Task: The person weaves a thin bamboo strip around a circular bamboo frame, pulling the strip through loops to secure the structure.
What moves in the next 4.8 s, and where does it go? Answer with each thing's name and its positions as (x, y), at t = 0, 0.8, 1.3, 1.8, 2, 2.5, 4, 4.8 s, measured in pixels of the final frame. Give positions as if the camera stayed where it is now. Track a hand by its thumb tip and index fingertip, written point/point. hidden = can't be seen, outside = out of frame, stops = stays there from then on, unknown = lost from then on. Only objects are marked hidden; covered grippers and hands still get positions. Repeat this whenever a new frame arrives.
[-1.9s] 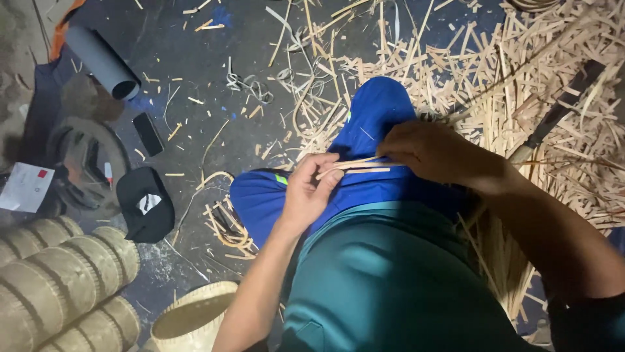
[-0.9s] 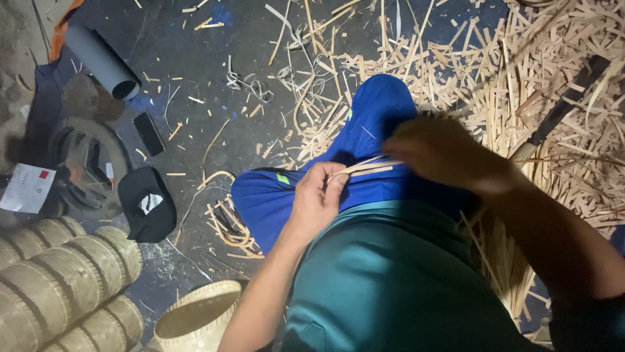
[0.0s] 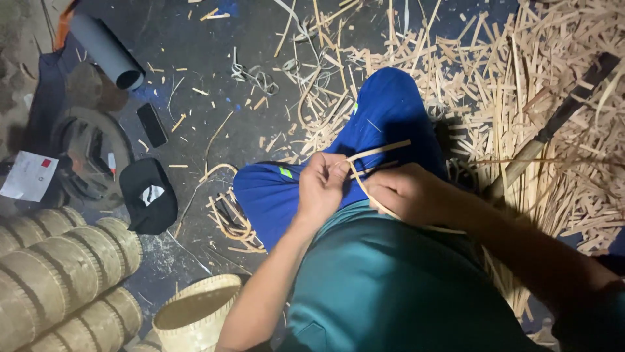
bent bamboo frame piece: (359, 157) (380, 181) (372, 169) (370, 163) (365, 169) (360, 206) (362, 200) (361, 223)
thin bamboo binding strip: (469, 161) (422, 99) (417, 188) (399, 192) (483, 156) (450, 159) (377, 189) (451, 162)
left hand: (346, 164)/(345, 163) (366, 184)/(369, 179) (357, 179)/(357, 178) (355, 172)/(353, 172) (345, 184)/(344, 182) (339, 211)/(340, 212) (334, 214)/(341, 205) (334, 213)/(337, 212)
right hand: (373, 190)/(375, 198) (372, 184)/(379, 183) (498, 230)/(497, 227) (419, 196)/(415, 186) (363, 206)/(355, 193) (338, 205)/(341, 200) (409, 175)/(421, 178) (346, 215)/(340, 209)

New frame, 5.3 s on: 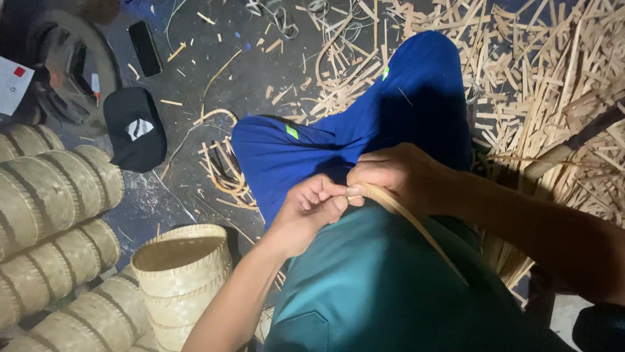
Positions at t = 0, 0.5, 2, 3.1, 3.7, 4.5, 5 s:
bent bamboo frame piece: (383, 198) (382, 209) (369, 198) (344, 198) (358, 201) (374, 193) (337, 187)
thin bamboo binding strip: (508, 158) (508, 160) (385, 175) hidden (349, 198) (398, 154) (342, 175)
left hand: (345, 201)/(347, 200) (345, 212)/(341, 206) (338, 213)/(339, 205) (335, 194)/(336, 192) (346, 209)/(345, 207) (344, 201)/(348, 193) (338, 175)/(344, 175)
right hand: (354, 195)/(361, 194) (363, 211)/(359, 202) (422, 144)/(431, 147) (340, 219)/(330, 215) (340, 186)/(357, 199) (396, 164)/(406, 168) (364, 202)/(354, 194)

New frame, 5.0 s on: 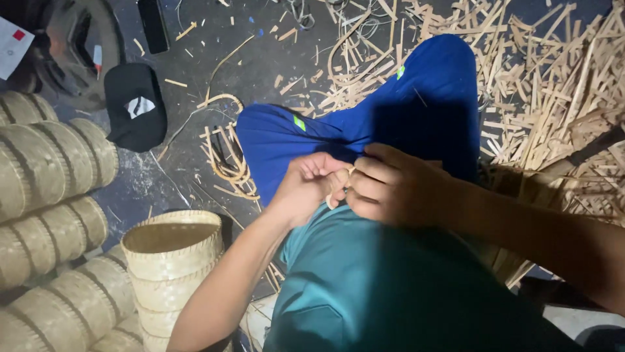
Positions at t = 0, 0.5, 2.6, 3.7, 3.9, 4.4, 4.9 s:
bent bamboo frame piece: (344, 184) (356, 159) (187, 129) (105, 115) (134, 127) (230, 140) (237, 91)
thin bamboo binding strip: (350, 172) (342, 170) hidden outside outside (621, 13) outside
left hand: (345, 173)/(350, 173) (336, 163)/(342, 159) (192, 116)/(187, 85) (45, 97)/(72, 75) (161, 130)/(140, 104) (232, 156)/(231, 139) (239, 102)/(243, 91)
right hand: (371, 201)/(362, 192) (381, 165)/(380, 150) outside outside outside (582, 30)/(611, 7) outside

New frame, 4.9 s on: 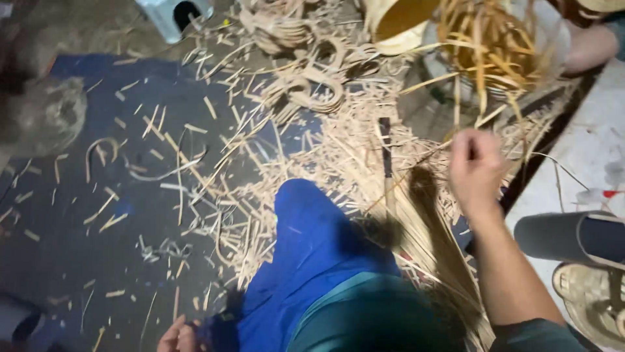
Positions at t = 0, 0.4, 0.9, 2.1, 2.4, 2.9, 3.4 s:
bent bamboo frame piece: (178, 311) (220, 254) (309, 228) (277, 277) (273, 274) (340, 251) (57, 324)
thin bamboo binding strip: (420, 164) (461, 167) (461, 167) hidden hidden hidden hidden
long golden bamboo strip: hidden hidden hidden (553, 118) (576, 131) (371, 209) (325, 256)
left hand: (184, 318)/(182, 308) (226, 278)/(223, 270) (307, 257)/(311, 249) (266, 284)/(269, 277) (271, 277)/(275, 269) (322, 273)/(330, 272) (223, 303)/(228, 293)
right hand: (459, 139)/(459, 142) (483, 173)/(509, 166) (497, 181)/(522, 160) (552, 125)/(572, 118) (599, 162)/(593, 168) (357, 310)/(364, 308) (382, 220)/(391, 223)

